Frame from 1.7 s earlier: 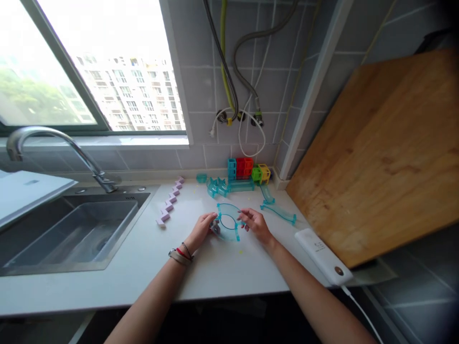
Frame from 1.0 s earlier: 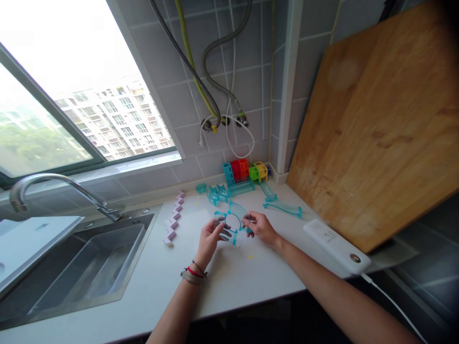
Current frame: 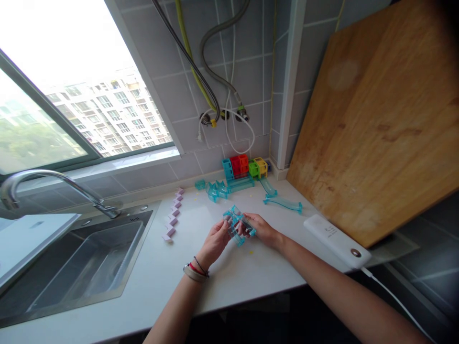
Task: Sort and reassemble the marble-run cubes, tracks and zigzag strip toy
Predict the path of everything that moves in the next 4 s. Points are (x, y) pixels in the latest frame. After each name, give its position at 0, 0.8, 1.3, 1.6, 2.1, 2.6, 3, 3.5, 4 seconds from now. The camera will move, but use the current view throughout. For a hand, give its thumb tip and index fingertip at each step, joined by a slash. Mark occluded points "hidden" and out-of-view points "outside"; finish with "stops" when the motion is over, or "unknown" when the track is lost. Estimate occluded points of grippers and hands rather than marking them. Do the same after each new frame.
teal curved track piece: (232, 229) (227, 233) (220, 224) (198, 219) (202, 205) (203, 199) (205, 198) (206, 196) (210, 196)
teal curved track piece: (242, 219) (233, 228) (225, 218) (202, 214) (205, 202) (206, 197) (208, 196) (209, 194) (213, 194)
left hand: (228, 222)/(237, 218) (229, 219)/(233, 215) (225, 219)/(226, 219) (203, 212)/(198, 220) (204, 194)/(200, 196) (205, 205)/(202, 200) (205, 202)/(204, 200) (208, 202)/(204, 195) (215, 204)/(211, 193)
right hand: (242, 214)/(240, 228) (236, 226)/(242, 238) (240, 216)/(236, 226) (238, 222)/(236, 227) (237, 225)/(235, 229) stops

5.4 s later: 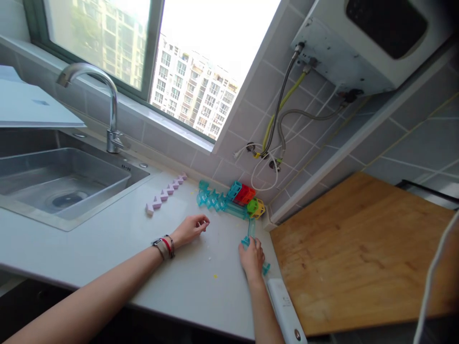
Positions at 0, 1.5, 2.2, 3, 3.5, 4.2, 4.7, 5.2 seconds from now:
long teal wavy track: (256, 256) (212, 240) (201, 230) (208, 241) (208, 238) (260, 238) (264, 238) (260, 227)
long teal wavy track: (251, 228) (229, 242) (206, 228) (213, 236) (212, 233) (261, 232) (266, 232) (262, 224)
left hand: (210, 224)/(209, 227) (208, 243)/(212, 227) (196, 238)/(207, 222) (196, 238)/(206, 222) (199, 235)/(207, 215) (203, 221)/(203, 214) stops
right hand: (244, 244)/(249, 237) (224, 250)/(227, 237) (200, 233)/(201, 220) (218, 241)/(221, 229) (208, 246)/(210, 229) (257, 235)/(260, 233) (261, 234)/(265, 234) (255, 227)/(259, 223)

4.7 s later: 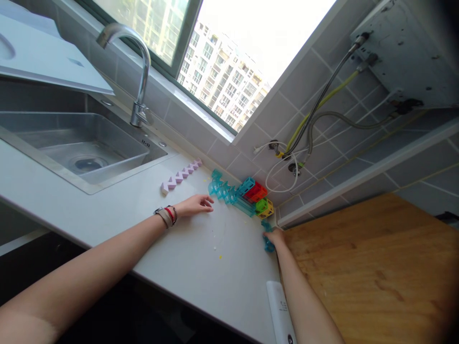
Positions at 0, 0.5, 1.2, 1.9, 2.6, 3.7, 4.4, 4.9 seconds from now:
long teal wavy track: (267, 238) (266, 227) (270, 238) stops
purple and white zigzag strip toy: (181, 176) (181, 176) (181, 176) (181, 188) (153, 212) (192, 228) (188, 231) (187, 228)
left hand: (214, 211)/(213, 205) (213, 210)/(213, 206) (208, 205)/(209, 205) (170, 198)/(179, 189) (194, 216)/(198, 197) (231, 246)/(233, 237) (228, 245)/(226, 242) (225, 245)/(220, 242)
right hand: (265, 234)/(269, 235) (262, 226)/(267, 223) (236, 235)/(232, 235) (241, 234)/(236, 234) (239, 235)/(234, 235) (241, 236)/(235, 246) (239, 239)/(235, 245) (232, 243)/(230, 244)

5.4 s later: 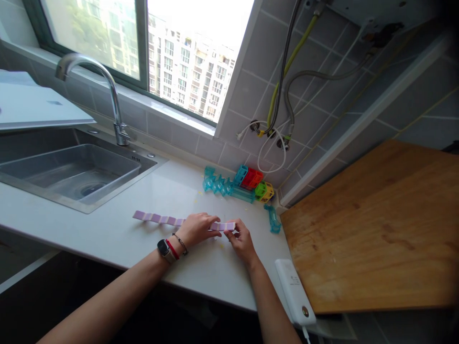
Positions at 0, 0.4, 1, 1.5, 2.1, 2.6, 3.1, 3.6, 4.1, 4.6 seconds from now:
purple and white zigzag strip toy: (185, 223) (192, 225) (195, 222) (201, 225) (201, 232) (199, 226) (213, 228) (209, 222) (225, 225) (217, 232)
left hand: (220, 234)/(218, 224) (221, 237)/(221, 231) (225, 234)/(226, 225) (222, 231)/(225, 231) (221, 236)/(223, 236) (220, 232)/(221, 226) (227, 239)/(225, 231) (226, 235)/(229, 229) (226, 229)/(229, 223) (226, 233)/(230, 231)
right hand: (225, 231)/(226, 227) (232, 226)/(234, 227) (238, 223)/(236, 233) (233, 223)/(232, 228) (232, 227)/(231, 233) (229, 233)/(228, 227) (241, 220)/(241, 224) (241, 219)/(238, 230) (246, 220)/(246, 227) (234, 224)/(230, 233)

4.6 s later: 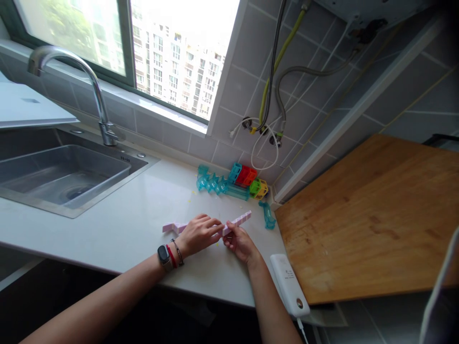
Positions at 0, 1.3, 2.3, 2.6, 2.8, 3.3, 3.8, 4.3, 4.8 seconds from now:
purple and white zigzag strip toy: (211, 231) (222, 227) (227, 223) (227, 220) (223, 226) (232, 222) (236, 223) (242, 219) (235, 225)
left hand: (220, 232)/(224, 229) (220, 232)/(218, 226) (218, 227)/(223, 221) (218, 224)/(220, 217) (216, 224)/(222, 219) (220, 232)/(221, 229) (217, 232)/(217, 225) (219, 232)/(219, 227) (218, 232)/(225, 232)
right hand: (227, 222)/(224, 232) (225, 225)/(228, 222) (231, 219)/(229, 223) (236, 217)/(235, 219) (233, 217)/(228, 225) (228, 223)/(228, 226) (226, 228)/(225, 223) (228, 224)/(231, 221) (238, 218)/(238, 229)

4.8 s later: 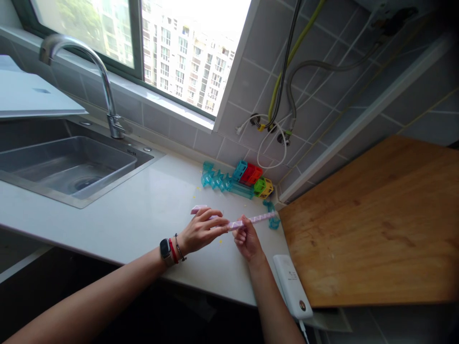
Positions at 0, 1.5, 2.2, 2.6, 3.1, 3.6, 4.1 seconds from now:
purple and white zigzag strip toy: (240, 224) (255, 212) (255, 207) (279, 233) (266, 238) (269, 230) (268, 227)
left hand: (223, 230)/(230, 229) (223, 241)/(223, 240) (225, 235)/(224, 228) (223, 225)/(220, 230) (218, 214)/(214, 224) (219, 215)/(217, 215) (211, 213)/(212, 215)
right hand: (243, 216)/(243, 228) (228, 228)/(230, 232) (230, 225)/(230, 225) (227, 233)/(226, 226) (228, 232)/(228, 225) (235, 221)/(235, 216) (236, 218)/(236, 218)

